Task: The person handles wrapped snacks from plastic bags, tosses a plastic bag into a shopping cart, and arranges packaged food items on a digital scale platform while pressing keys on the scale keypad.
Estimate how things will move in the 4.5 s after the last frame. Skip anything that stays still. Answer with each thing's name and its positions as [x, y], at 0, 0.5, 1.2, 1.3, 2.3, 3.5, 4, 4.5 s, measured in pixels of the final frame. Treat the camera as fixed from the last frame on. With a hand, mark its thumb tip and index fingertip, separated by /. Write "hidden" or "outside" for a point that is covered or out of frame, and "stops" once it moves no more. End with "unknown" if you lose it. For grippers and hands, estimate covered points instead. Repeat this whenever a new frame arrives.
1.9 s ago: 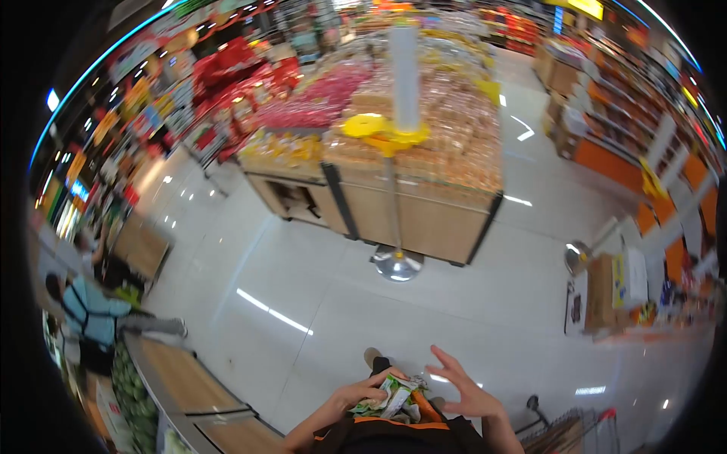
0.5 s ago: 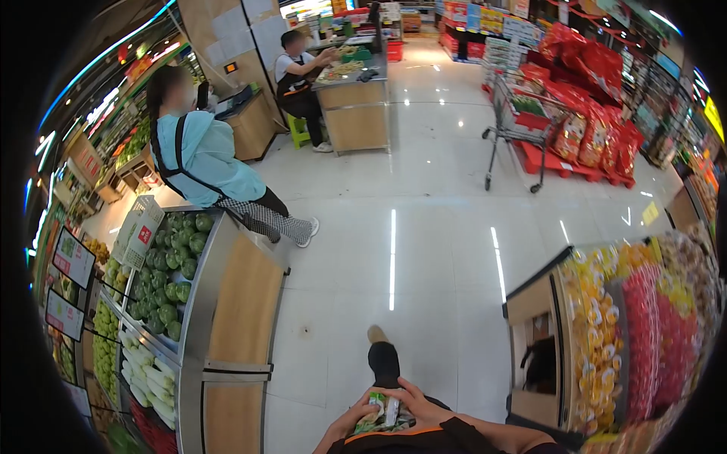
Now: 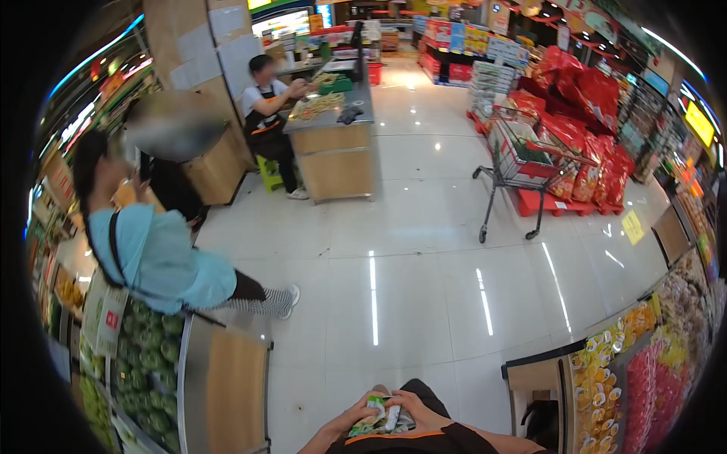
bunch of green and white snack packets: [383, 418] [359, 244] [279, 163] [272, 159] [224, 134] [247, 113] [239, 114] [222, 113]
right hand: [391, 434]/[386, 402] [360, 257]/[353, 239] [280, 160]/[277, 161] [273, 155]/[270, 157] [228, 132]/[222, 131] [249, 106]/[247, 110] [241, 109]/[239, 111] [223, 111]/[221, 114]

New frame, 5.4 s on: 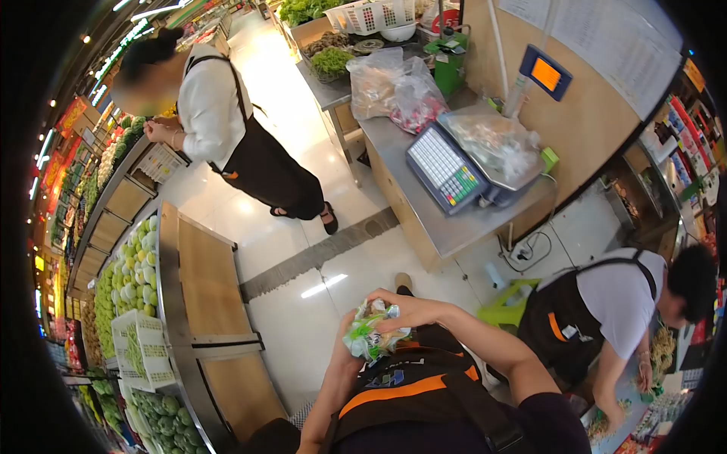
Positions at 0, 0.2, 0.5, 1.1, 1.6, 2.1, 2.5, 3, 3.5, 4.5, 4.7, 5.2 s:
bunch of green and white snack packets: [374, 329] [336, 264] [317, 196] [342, 130] [381, 126] [405, 107] [388, 122] [395, 112] [400, 112] [406, 115] [405, 118] [400, 121]
left hand: [351, 310]/[372, 307] [315, 246]/[334, 243] [299, 182]/[317, 180] [342, 113]/[351, 119] [385, 110]/[391, 116] [406, 91]/[414, 97] [392, 110]/[398, 117] [399, 98]/[405, 105] [403, 98]/[409, 108] [397, 113]/[410, 99] [382, 119]/[400, 108] [377, 111]/[394, 107]
right hand: [379, 329]/[366, 305] [339, 256]/[328, 240] [316, 176]/[311, 175] [343, 117]/[349, 116] [385, 113]/[391, 116] [406, 99]/[416, 100] [390, 107]/[398, 111] [397, 102]/[406, 102] [398, 102]/[412, 100] [392, 124]/[415, 108] [394, 128]/[417, 113] [401, 121]/[411, 117]

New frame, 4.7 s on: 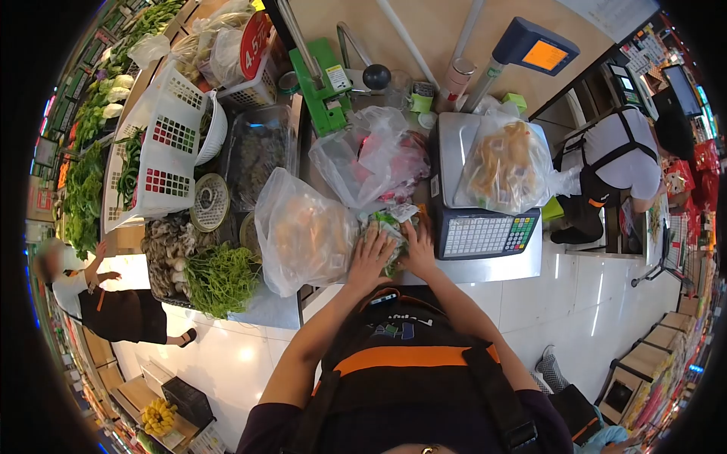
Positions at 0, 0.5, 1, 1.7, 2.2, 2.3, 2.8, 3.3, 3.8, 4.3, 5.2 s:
knotted clear bag of green-wrapped snacks: [507, 162] [507, 162] [507, 162] [513, 166] [551, 132] [553, 139] [532, 167] [515, 175] [510, 162] stops
left hand: [389, 271]/[393, 240] [376, 274]/[392, 251] [385, 287]/[397, 265] [436, 298]/[439, 276] [476, 260]/[476, 233] [494, 247]/[494, 216] [516, 231]/[495, 191] [519, 223]/[493, 193] [479, 262]/[473, 252] [447, 280]/[445, 275] [447, 276]/[447, 272]
right hand: [401, 257]/[408, 220] [434, 260]/[438, 245] [556, 197]/[551, 199] [556, 126]/[548, 126] [607, 104]/[588, 97] [615, 99]/[596, 92] [584, 165]/[570, 161] [538, 205]/[540, 196] [519, 252]/[533, 240] [511, 247]/[532, 240] [516, 236]/[532, 233]

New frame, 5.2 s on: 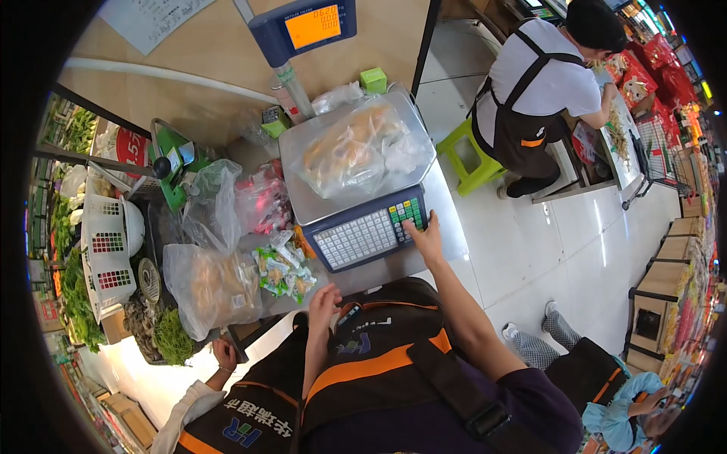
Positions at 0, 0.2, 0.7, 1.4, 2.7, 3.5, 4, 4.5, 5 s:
knotted clear bag of green-wrapped snacks: [358, 151] [358, 151] [358, 151] [358, 151] [303, 181] [320, 177] [446, 262] [579, 190] [566, 68]
left hand: [330, 291]/[334, 285] [329, 294]/[333, 287] [328, 293]/[331, 287] [353, 227]/[338, 199] [260, 181]/[270, 180] [274, 189]/[280, 182] [409, 229]/[411, 217] [508, 226]/[500, 200] [525, 113]/[523, 104]
right hand: [404, 224]/[432, 211] [398, 227]/[431, 210] [428, 226]/[440, 216] [432, 184]/[436, 177] [333, 181]/[337, 183] [445, 49]/[462, 26] [443, 247]/[441, 221] [527, 197]/[520, 189] [512, 141]/[509, 131]

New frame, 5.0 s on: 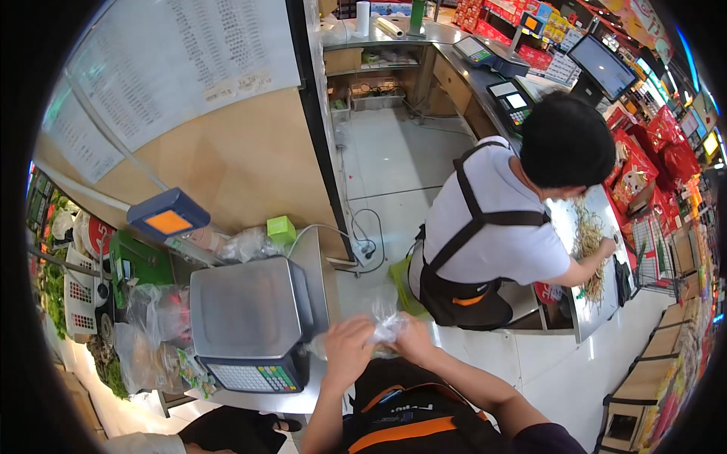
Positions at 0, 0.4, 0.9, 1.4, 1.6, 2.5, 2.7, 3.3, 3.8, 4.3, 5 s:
knotted clear bag of green-wrapped snacks: [375, 336] [391, 170] [432, 111] [461, 87] [461, 87] hidden hidden hidden hidden hidden hidden
crumpled, nearly empty clear plastic bag: [145, 312] [145, 312] [145, 312] [145, 312] [145, 312] [145, 312] [145, 312] [145, 312] [145, 312] [150, 314] [157, 326]
left hand: [372, 334]/[372, 323] [311, 150]/[277, 130] [325, 102]/[310, 86] [327, 111]/[314, 98] [323, 111]/[309, 97] outside unknown
right hand: [381, 340]/[386, 325] [387, 212]/[393, 214] [442, 146]/[439, 150] [474, 135]/[473, 136] [442, 147]/[439, 146] [389, 294]/[388, 295] [400, 335]/[400, 336] [314, 452]/[312, 448] [207, 412]/[204, 408] [153, 326]/[161, 306] [162, 350]/[163, 345]

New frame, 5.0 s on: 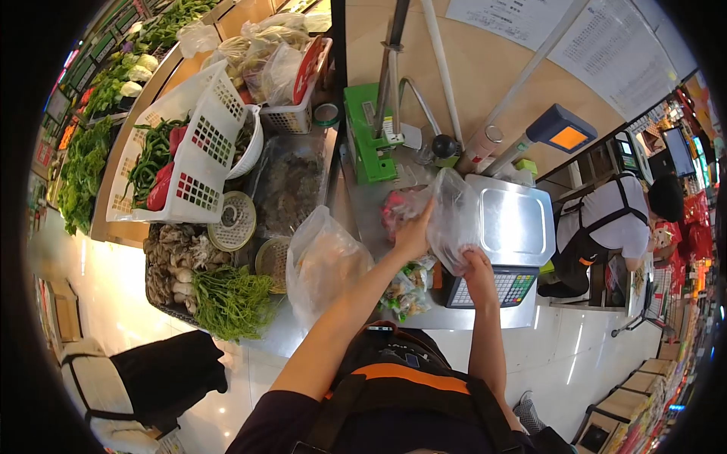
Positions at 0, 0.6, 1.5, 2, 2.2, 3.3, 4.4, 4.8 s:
bunch of green and white snack packets: [409, 288] [409, 288] [405, 284] [409, 283] [413, 286] [399, 262] [502, 227] [499, 228]
crumpled, nearly empty clear plastic bag: [454, 220] [438, 179] [422, 180] stops
left hand: [438, 236]/[423, 200] [416, 196]/[417, 185] [384, 321]/[384, 307] [406, 316]/[397, 278] [414, 298]/[415, 253] [419, 268]/[412, 256] [524, 235]/[525, 202] [461, 254]/[462, 237]
right hand: [468, 250]/[462, 245] [419, 216]/[417, 206] [441, 290]/[437, 284] [423, 319]/[444, 305] [413, 313]/[433, 314] [421, 272]/[422, 267] [545, 233]/[546, 232] [543, 239]/[553, 233]

